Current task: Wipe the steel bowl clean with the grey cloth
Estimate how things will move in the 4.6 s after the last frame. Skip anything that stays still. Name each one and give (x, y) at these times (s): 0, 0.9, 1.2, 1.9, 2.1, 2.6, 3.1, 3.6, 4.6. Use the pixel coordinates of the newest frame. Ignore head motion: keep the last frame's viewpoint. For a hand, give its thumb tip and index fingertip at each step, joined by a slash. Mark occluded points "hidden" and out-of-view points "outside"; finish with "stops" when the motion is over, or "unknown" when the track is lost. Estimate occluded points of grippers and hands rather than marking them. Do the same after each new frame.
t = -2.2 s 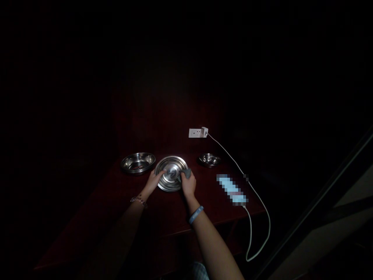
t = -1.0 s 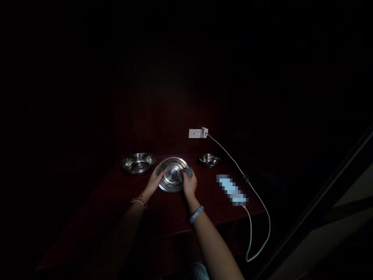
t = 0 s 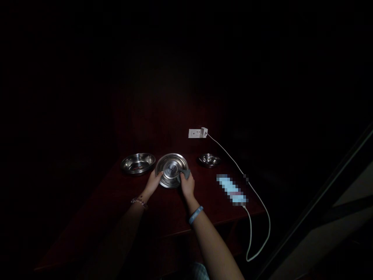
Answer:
grey cloth: (185, 173) (190, 167) (180, 169) (178, 170) (177, 169) (172, 171) (167, 179) (169, 182) (172, 172)
left hand: (163, 170)/(164, 164) (159, 167)/(161, 165) (160, 166)/(161, 163) (164, 167)/(167, 164) (165, 167)/(167, 165) (166, 168)/(168, 168) stops
right hand: (181, 173)/(181, 171) (186, 169)/(192, 167) (180, 172)/(181, 167) (179, 175)/(179, 166) (179, 175)/(179, 167) (176, 177)/(173, 168) (170, 182)/(166, 176) (172, 182)/(169, 181) (178, 178)/(171, 168)

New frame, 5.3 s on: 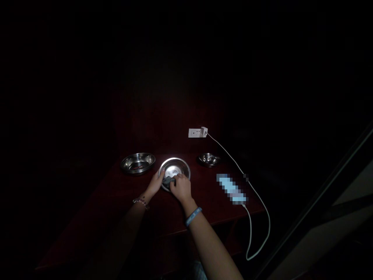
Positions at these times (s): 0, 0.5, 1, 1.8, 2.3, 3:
grey cloth: (168, 181) (171, 173) (172, 168) (164, 186) (167, 185) (169, 172)
right hand: (173, 180)/(171, 180) (176, 177)/(172, 171) (176, 176)/(174, 166) (170, 183)/(163, 181) (174, 180)/(168, 180) (174, 179)/(169, 168)

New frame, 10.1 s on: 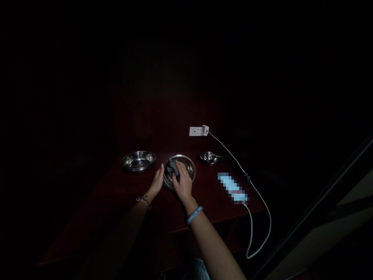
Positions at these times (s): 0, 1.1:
plain steel bowl: (180, 172) (160, 161)
grey cloth: (173, 168) (169, 182)
left hand: (163, 163)/(170, 165) (142, 162)/(146, 157)
right hand: (174, 174)/(174, 161) (171, 181)/(166, 180)

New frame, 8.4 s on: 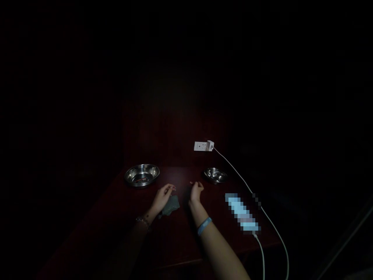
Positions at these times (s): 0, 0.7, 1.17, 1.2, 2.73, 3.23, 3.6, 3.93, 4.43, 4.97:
grey cloth: (170, 205) (168, 206) (167, 206) (167, 206) (168, 209) (168, 209) (168, 209) (161, 207) (174, 202) (191, 182)
steel bowl with sticker: (142, 175) (142, 175) (143, 174) (144, 173) (174, 183) (180, 178) (170, 181) (154, 176) (159, 180) (169, 192)
left hand: (173, 186)/(175, 188) (163, 180)/(164, 175) (148, 182)/(148, 182) (147, 182)/(148, 183) (170, 201)/(172, 201) (165, 181)/(155, 168) (157, 180)/(163, 176) (140, 179)/(147, 175) (145, 181)/(151, 176) (157, 184)/(162, 182)

